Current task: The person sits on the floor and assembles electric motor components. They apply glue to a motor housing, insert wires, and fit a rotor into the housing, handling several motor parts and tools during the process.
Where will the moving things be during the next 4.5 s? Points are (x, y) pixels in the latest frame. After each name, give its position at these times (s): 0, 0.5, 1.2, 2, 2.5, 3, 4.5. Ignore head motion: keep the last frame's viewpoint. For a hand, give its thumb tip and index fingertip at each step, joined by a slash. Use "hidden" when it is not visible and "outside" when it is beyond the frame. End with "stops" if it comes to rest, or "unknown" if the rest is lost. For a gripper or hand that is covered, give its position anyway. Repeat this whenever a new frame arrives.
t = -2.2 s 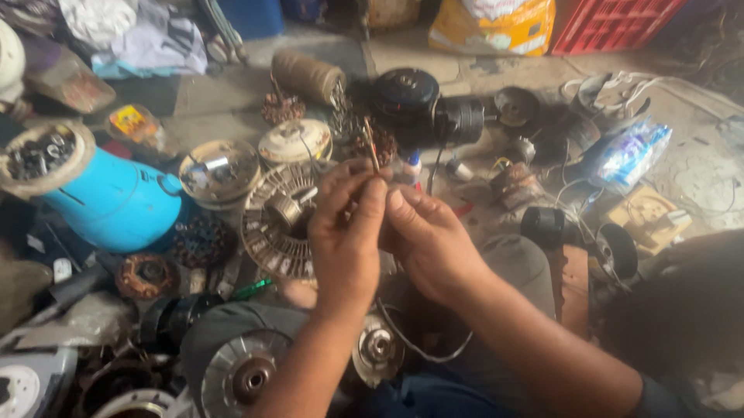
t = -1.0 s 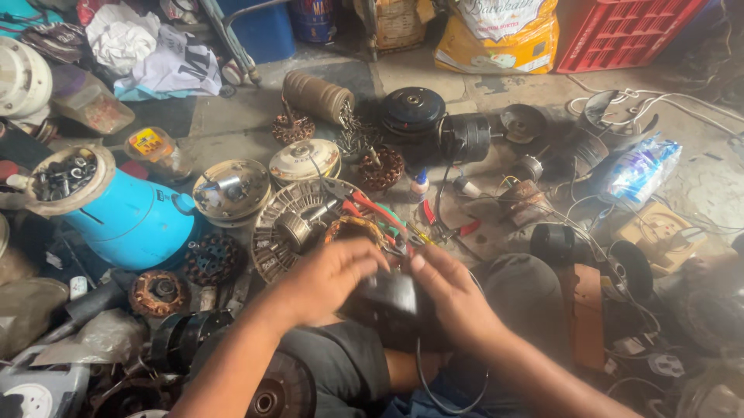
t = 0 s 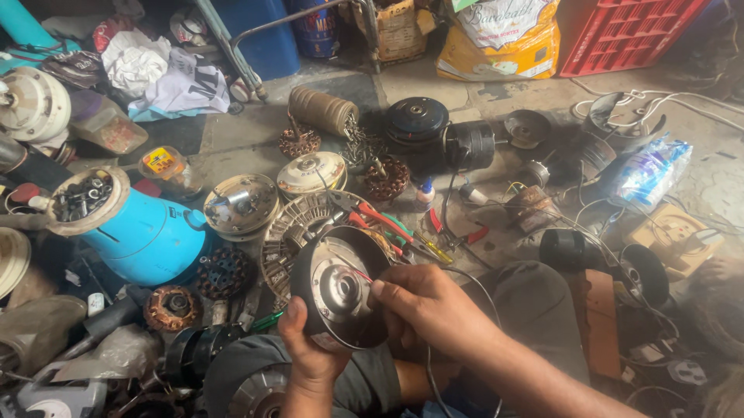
black round motor housing: (342, 288) (347, 291) (345, 291) (355, 303) (358, 304) (364, 305) (371, 314)
grey cable with coloured wire ends: (486, 296) (483, 291) (488, 292) (488, 286) (493, 283) (497, 288) (508, 298)
left hand: (289, 300)/(335, 270) (290, 302)/(344, 272) (295, 302)/(337, 275) (304, 303)/(346, 272) (315, 308)/(360, 285) (345, 310)/(362, 275) (347, 313)/(371, 290)
right hand: (377, 285)/(374, 307) (372, 281)/(372, 298) (367, 290)/(366, 309) (365, 273)/(352, 267) (362, 273)/(349, 269) (367, 268)/(365, 265) (371, 279)/(374, 269)

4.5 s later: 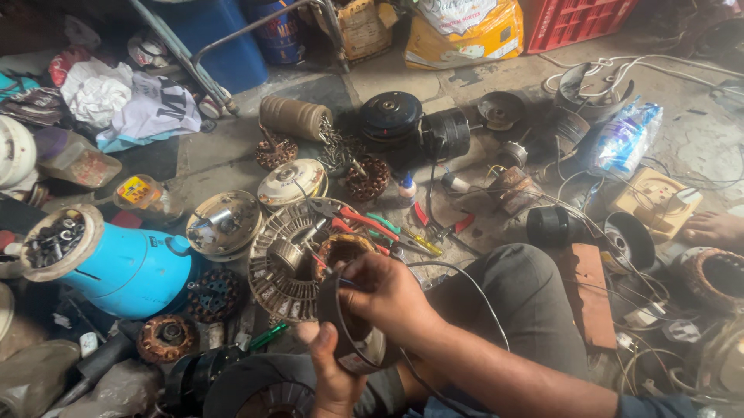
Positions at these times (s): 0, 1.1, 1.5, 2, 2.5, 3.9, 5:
black round motor housing: (349, 323) (334, 319) (332, 326) (334, 326) (337, 310) (331, 324) (333, 323)
grey cable with coloured wire ends: (479, 290) (460, 286) (455, 285) (458, 284) (442, 402) (421, 407) (399, 405)
left hand: (322, 327)/(348, 298) (307, 326)/(337, 294) (299, 327)/(331, 294) (305, 330)/(340, 297) (347, 343)/(312, 273) (320, 354)/(317, 267) (340, 351)/(308, 266)
right hand: (339, 291)/(343, 278) (333, 300)/(338, 292) (328, 297)/(327, 284) (331, 294)/(327, 284) (338, 295)/(333, 290) (328, 287)/(331, 294) (343, 278)/(341, 268)

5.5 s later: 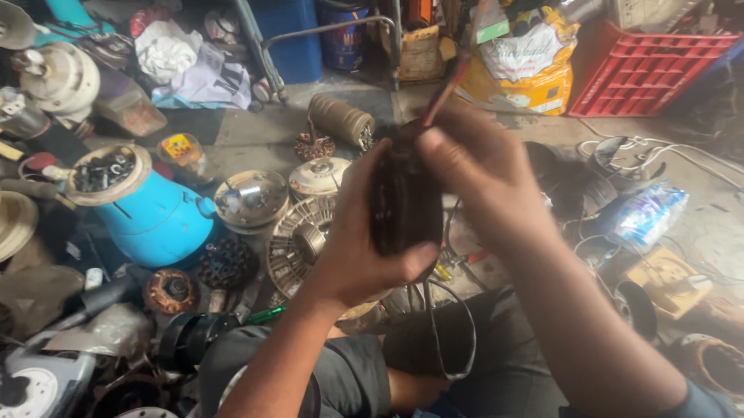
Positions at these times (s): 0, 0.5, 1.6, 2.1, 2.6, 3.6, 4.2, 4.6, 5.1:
black round motor housing: (406, 200) (428, 199) (391, 216) (412, 237) (418, 239) (446, 258) (430, 223) (425, 290) (408, 276)
grey cable with coloured wire ends: (453, 374) (461, 338) (367, 147) (375, 142) (407, 155) (490, 183) (431, 186) (454, 229) (511, 220)
left hand: (435, 250)/(385, 139) (456, 215)/(418, 142) (333, 214)/(376, 189) (401, 250)/(401, 197) (436, 263)/(400, 183) (471, 285)/(431, 209) (458, 253)/(414, 177) (427, 316)/(417, 234) (393, 310)/(424, 231)
right hand: (449, 119)/(430, 110) (488, 53)/(470, 57) (439, 238)/(437, 227) (434, 226)/(433, 214) (447, 196)/(442, 179) (561, 95)/(556, 93) (461, 155)/(449, 164) (481, 172)/(473, 179) (463, 257)/(443, 262)

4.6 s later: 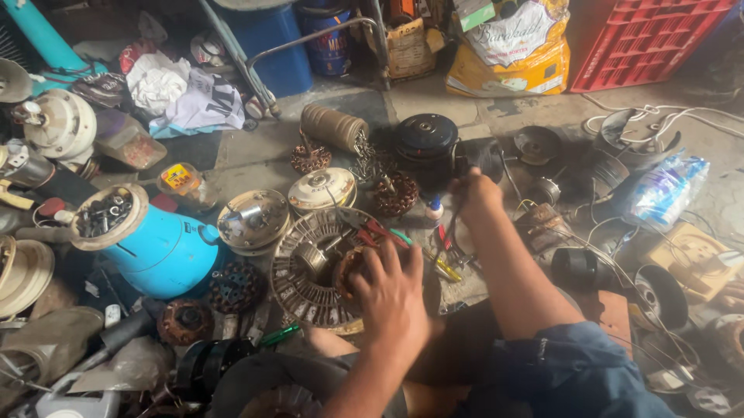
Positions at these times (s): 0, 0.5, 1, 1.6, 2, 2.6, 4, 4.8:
black round motor housing: (421, 290) (405, 278) (428, 267) (437, 281) (429, 280) (417, 271) (404, 263) (403, 262)
grey cable with coloured wire ends: (453, 226) (504, 212) (485, 202) (474, 195) (480, 192) (487, 193) (479, 182) (481, 184)
short thin dark wire: (332, 197) (332, 197) (332, 197) (353, 179) (356, 184) (362, 195) hidden hidden
left hand: (426, 315)/(408, 237) (395, 312)/(416, 233) (463, 294)/(474, 270) (368, 210)/(343, 198) (391, 211)/(397, 185) (362, 210)/(354, 198) (407, 247)/(411, 233) (399, 245)/(404, 235)
right hand: (474, 168)/(466, 175) (460, 253)/(444, 261) (461, 252)/(425, 260) (467, 246)/(428, 258) (460, 240)/(416, 257) (444, 226)/(405, 261) (425, 218)/(404, 251) (426, 216)/(404, 250)

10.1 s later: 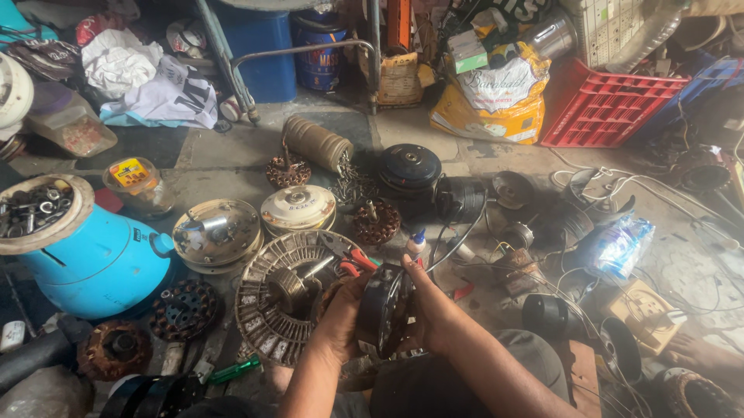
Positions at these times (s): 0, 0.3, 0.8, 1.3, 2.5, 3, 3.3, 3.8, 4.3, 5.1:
grey cable with coloured wire ends: (467, 232) (468, 231) (470, 232) (470, 234) (473, 238) (484, 234) (479, 239) (471, 243) (478, 236) (473, 241)
left hand: (382, 286)/(393, 277) (383, 294)/(390, 276) (371, 280)/(373, 268) (361, 280)/(365, 271) (357, 282)/(373, 279) (359, 285)/(371, 280) (360, 277)/(379, 281) (364, 277)/(381, 277) (371, 287)/(385, 282) (371, 278)/(374, 267)
right hand: (410, 259)/(386, 289) (408, 259)/(385, 286) (410, 258)/(386, 290) (411, 260)/(386, 293) (366, 346)/(418, 282) (373, 346)/(422, 265) (369, 337)/(420, 265) stops

